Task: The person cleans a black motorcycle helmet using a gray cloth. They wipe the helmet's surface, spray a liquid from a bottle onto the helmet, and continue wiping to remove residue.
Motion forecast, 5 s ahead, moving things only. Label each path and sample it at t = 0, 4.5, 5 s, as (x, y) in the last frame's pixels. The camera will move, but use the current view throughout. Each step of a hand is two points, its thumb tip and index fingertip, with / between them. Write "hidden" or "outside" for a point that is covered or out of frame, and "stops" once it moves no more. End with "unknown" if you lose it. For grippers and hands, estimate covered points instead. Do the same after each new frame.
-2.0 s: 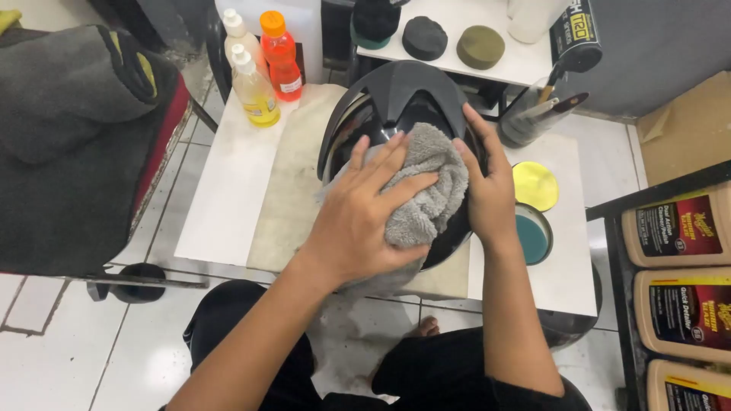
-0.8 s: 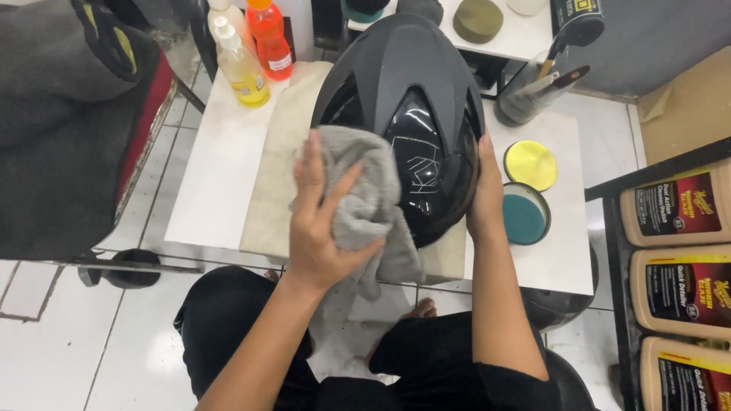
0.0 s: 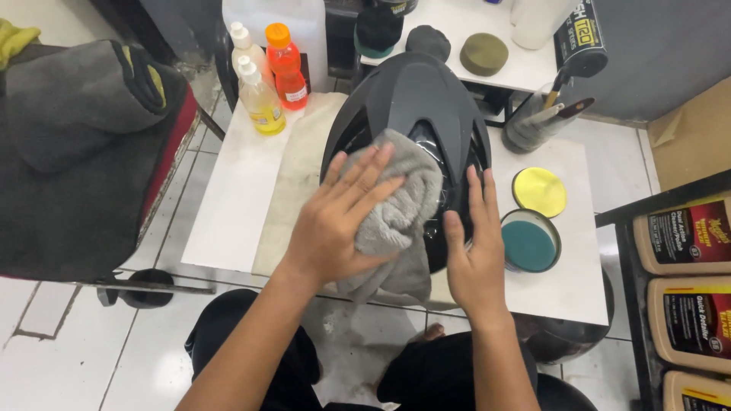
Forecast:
gray microfiber cloth: (394, 205) (348, 198) (362, 204)
left hand: (411, 242)/(404, 179) (364, 216)/(336, 165) (386, 242)/(356, 181)

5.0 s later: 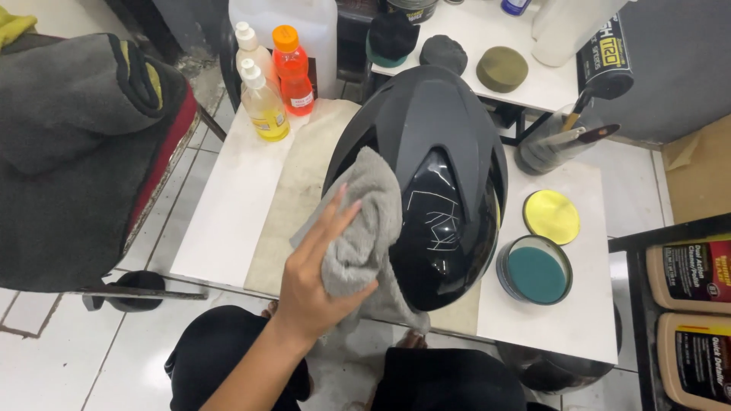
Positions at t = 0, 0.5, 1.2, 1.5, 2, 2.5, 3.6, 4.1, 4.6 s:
gray microfiber cloth: (361, 231) (384, 220) (361, 236) (381, 210) (376, 236) (364, 237) (336, 240) (372, 226) (370, 243)
left hand: (385, 273)/(356, 206) (405, 285)/(384, 202) (388, 286)/(360, 217) (395, 241)/(377, 178) (406, 283)/(385, 218) (401, 281)/(370, 213) (350, 260)/(323, 211) (411, 260)/(377, 179) (406, 282)/(373, 211)

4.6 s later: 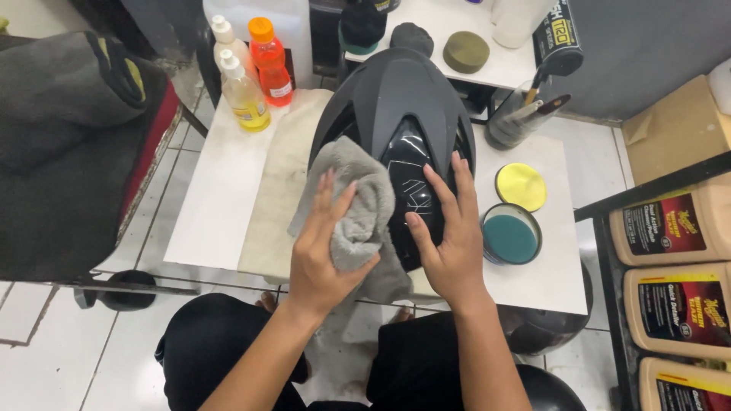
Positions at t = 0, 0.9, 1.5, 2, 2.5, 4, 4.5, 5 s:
gray microfiber cloth: (354, 211) (338, 197) (348, 190) (374, 196) (352, 195) (332, 216) (351, 202) (353, 208)
left hand: (389, 245)/(355, 182) (366, 218)/(331, 154) (381, 219)/(343, 152) (409, 242)/(379, 167) (393, 234)/(356, 164) (357, 247)/(316, 191) (371, 234)/(342, 176) (372, 238)/(346, 180)
right hand: (408, 213)/(426, 169) (412, 220)/(430, 176) (409, 219)/(427, 175) (408, 220)/(426, 173) (407, 219)/(427, 174) (486, 297)/(491, 274) unknown

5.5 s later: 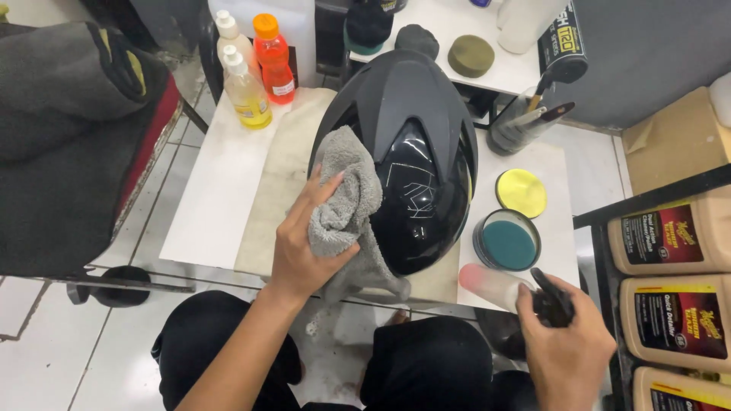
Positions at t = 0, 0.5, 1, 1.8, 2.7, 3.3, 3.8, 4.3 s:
gray microfiber cloth: (345, 200) (343, 203) (354, 199) (339, 192) (359, 185) (372, 172) (364, 179) (377, 178)
spray bottle with black trigger: (511, 292) (498, 264) (497, 264) (501, 256) stops
left hand: (366, 237)/(339, 180) (365, 241)/(337, 183) (369, 243)/(350, 175) (354, 236)/(332, 170) (379, 234)/(357, 155) (393, 219)/(370, 139) (387, 227)/(371, 151) (393, 226)/(388, 158)
right hand: (527, 292)/(548, 281) (499, 250)/(528, 250) (492, 245)/(512, 244) (423, 214)/(459, 165) (425, 213)/(458, 167) (427, 214)/(457, 168) (425, 220)/(459, 172) (501, 245)/(584, 226)

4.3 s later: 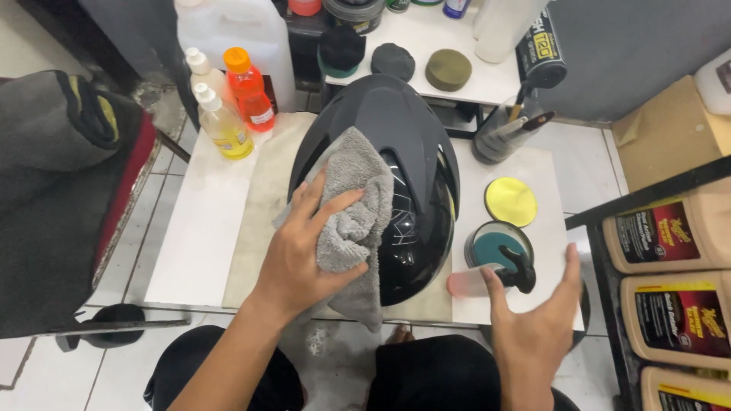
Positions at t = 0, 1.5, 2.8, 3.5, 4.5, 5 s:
black motorcycle helmet: (378, 188) (371, 197) (373, 188) (358, 188) stops
gray microfiber cloth: (352, 215) (336, 256) (345, 230) (329, 224) (308, 223) (317, 251)
left hand: (373, 261)/(360, 195) (360, 305)/(334, 239) (379, 275)/(340, 197) (365, 270)/(330, 184) (319, 249)/(298, 180) (349, 295)/(305, 222)
right hand: (486, 269)/(570, 245) (405, 217)/(429, 167) (402, 218)/(412, 179) (395, 214)/(417, 184) stops

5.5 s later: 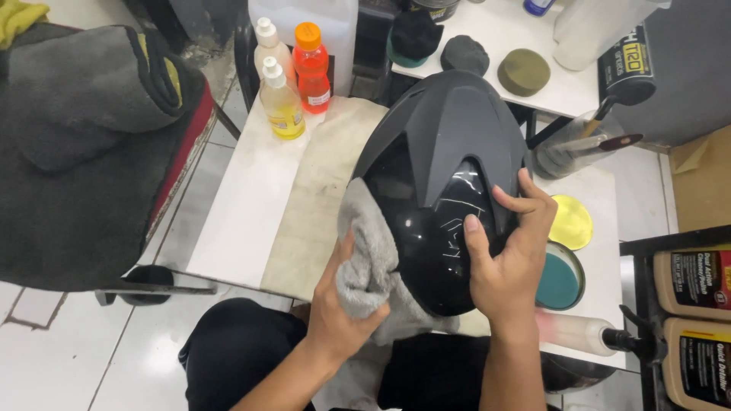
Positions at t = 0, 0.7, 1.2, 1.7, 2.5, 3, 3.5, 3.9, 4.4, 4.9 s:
black motorcycle helmet: (444, 192) (445, 196) (442, 196) (443, 195) (447, 200) (446, 200) (432, 201) (420, 199) (427, 196) (417, 196)
gray microfiber cloth: (368, 260) (365, 255) (393, 237) (404, 241) (403, 246) (361, 263) (301, 232) (242, 198) (264, 246) (260, 250)
left hand: (395, 305)/(350, 233) (389, 295)/(350, 221) (412, 284)/(382, 194) (426, 279)/(395, 195) (428, 306)/(404, 205) (385, 292)/(349, 233) (321, 255)/(288, 196) (264, 231)/(224, 184) (301, 273)/(276, 215) (315, 286)/(292, 213)
right hand: (473, 220)/(497, 198) (474, 221)/(497, 201) (475, 221)/(498, 198) (474, 220)/(497, 197) (474, 224)/(497, 203) (477, 222)/(499, 200) (475, 224)/(500, 199) (475, 224)/(495, 201) (490, 225)/(507, 199) (487, 235)/(491, 211)

